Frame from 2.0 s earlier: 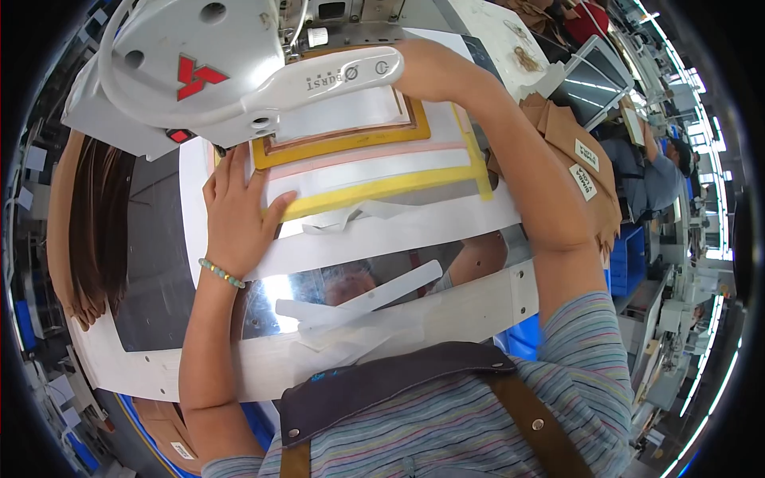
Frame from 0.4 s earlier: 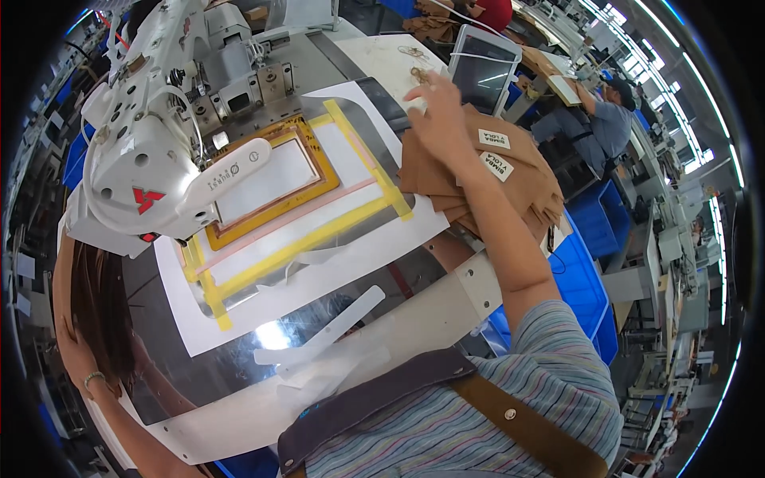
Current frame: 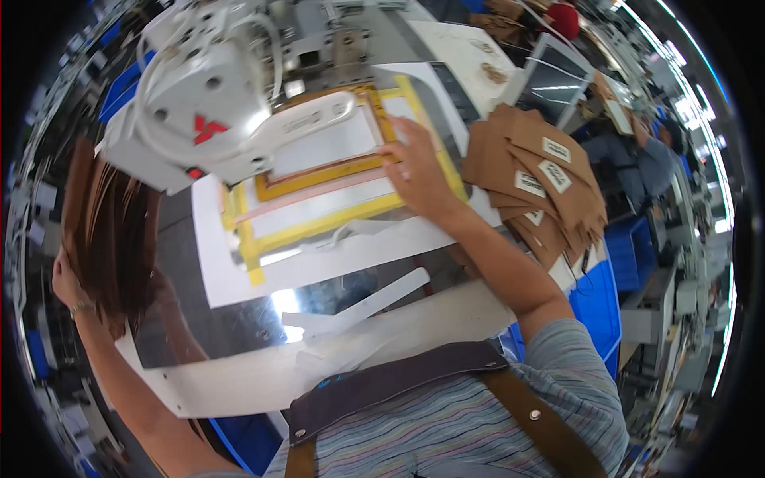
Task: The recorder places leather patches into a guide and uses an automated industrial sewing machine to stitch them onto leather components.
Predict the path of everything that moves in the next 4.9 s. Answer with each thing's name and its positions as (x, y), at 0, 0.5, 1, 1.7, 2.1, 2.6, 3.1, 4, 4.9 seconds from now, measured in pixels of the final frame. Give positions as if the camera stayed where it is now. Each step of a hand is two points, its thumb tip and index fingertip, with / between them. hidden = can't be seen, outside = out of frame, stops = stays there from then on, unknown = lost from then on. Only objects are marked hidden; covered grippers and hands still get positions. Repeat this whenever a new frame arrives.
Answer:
large plain brown leather panel: (79, 209) (221, 219) (189, 227) (180, 233) (184, 227) (201, 214) (210, 204) (202, 225) (201, 223)
left hand: (72, 235)/(75, 233) (216, 272)/(219, 258) (183, 280)/(183, 268) (160, 320)/(158, 310) (158, 324)/(157, 317) (158, 294)/(158, 287) (149, 270)/(149, 263) (147, 314)/(146, 305) (265, 247)/(262, 220)
right hand: (398, 162)/(394, 151) (348, 216)/(333, 210) (263, 220)/(238, 201) (269, 214)/(244, 194) (269, 208)/(259, 199) (303, 209)/(303, 206) (318, 200)/(319, 200) (302, 149)/(297, 156) (375, 146)/(381, 139)

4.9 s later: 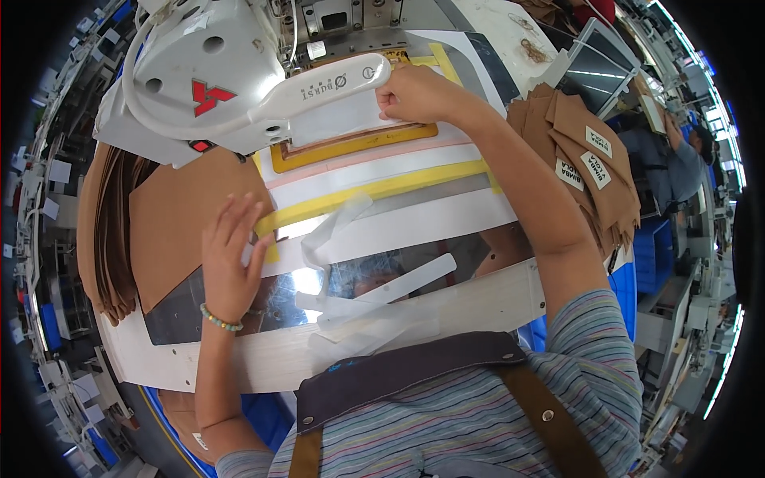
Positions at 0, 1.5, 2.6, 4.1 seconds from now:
left hand: (264, 238)/(258, 208) (348, 213)/(341, 180) (379, 155)/(378, 123) (150, 307)/(143, 288)
right hand: (383, 118)/(389, 110) (390, 110)/(389, 108) (402, 115)/(401, 111) (295, 208)/(293, 205)

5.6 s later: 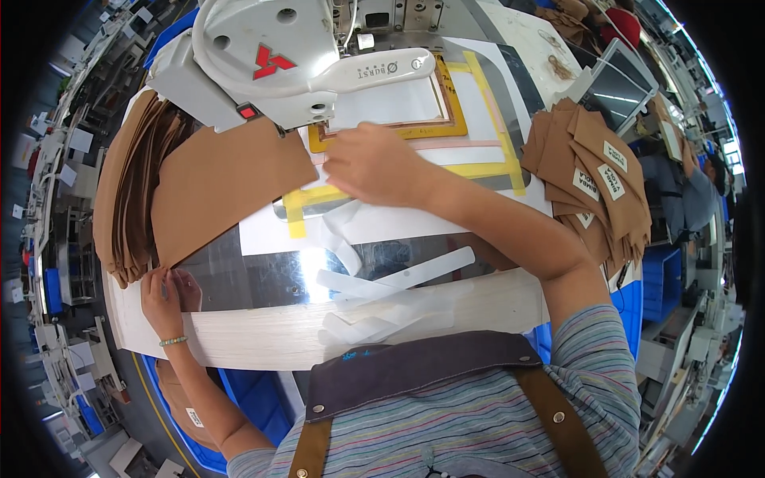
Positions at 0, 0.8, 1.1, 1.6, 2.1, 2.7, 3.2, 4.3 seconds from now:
large plain brown leather panel: (225, 185) (306, 147) (384, 114) (410, 110) (412, 117) (433, 123) stops
brown leather patch with white label: (610, 152) (610, 152) (610, 152) (610, 152) (610, 152) (610, 152) (597, 147) (371, 107)
left hand: (166, 275)/(162, 269) (202, 210)/(204, 201) (262, 175)/(266, 164) (280, 192)/(284, 158) (280, 190)/(277, 157) (275, 189)/(273, 155) (275, 191)/(273, 157) (313, 132)/(321, 114)
right hand: (337, 179)/(334, 168) (427, 166)/(425, 163) (491, 145)/(492, 142) (492, 170)/(496, 140) (488, 167)/(492, 137) (486, 166)/(492, 139) (607, 147)/(610, 148) (373, 100)/(367, 100)

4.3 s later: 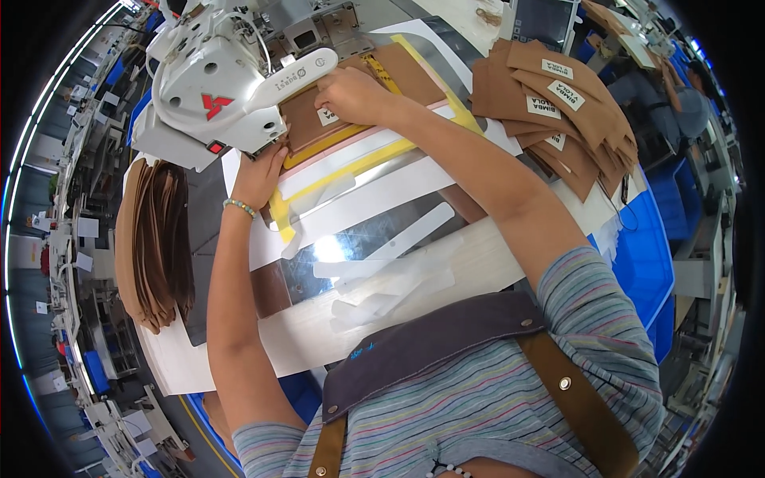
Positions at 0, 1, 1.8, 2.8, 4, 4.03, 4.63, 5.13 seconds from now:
brown leather patch with white label: (325, 115) (320, 111) (326, 101) (330, 130) (348, 149) (348, 149) (342, 153) (321, 160)
left hand: (282, 152)/(286, 135) (256, 142)/(261, 127) (254, 121)/(259, 105) (242, 164)/(241, 156) (317, 190)/(319, 161) (316, 191)/(318, 161) (324, 185)/(325, 157) (329, 183)/(330, 155)
right hand: (324, 108)/(319, 110) (316, 136)/(290, 143) (314, 138)/(295, 148) (310, 136)/(294, 141) (398, 129)/(384, 115) (399, 129)/(384, 115) (390, 129)/(380, 120) (370, 137)/(366, 131)

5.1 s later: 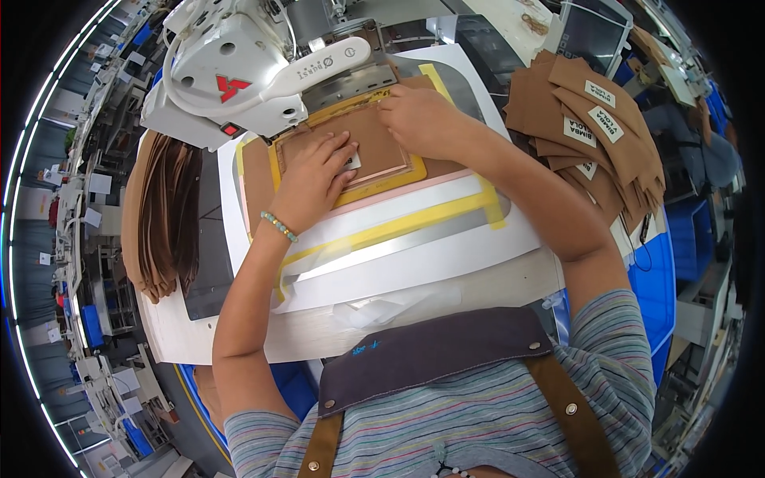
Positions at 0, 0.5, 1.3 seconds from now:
brown leather patch with white label: (343, 149) (317, 160) (279, 176)
left hand: (348, 174)/(353, 146) (335, 175)/(343, 148) (304, 181)/(309, 155)
right hand: (397, 132)/(393, 126) (370, 140)/(365, 133) (358, 181)/(349, 170)

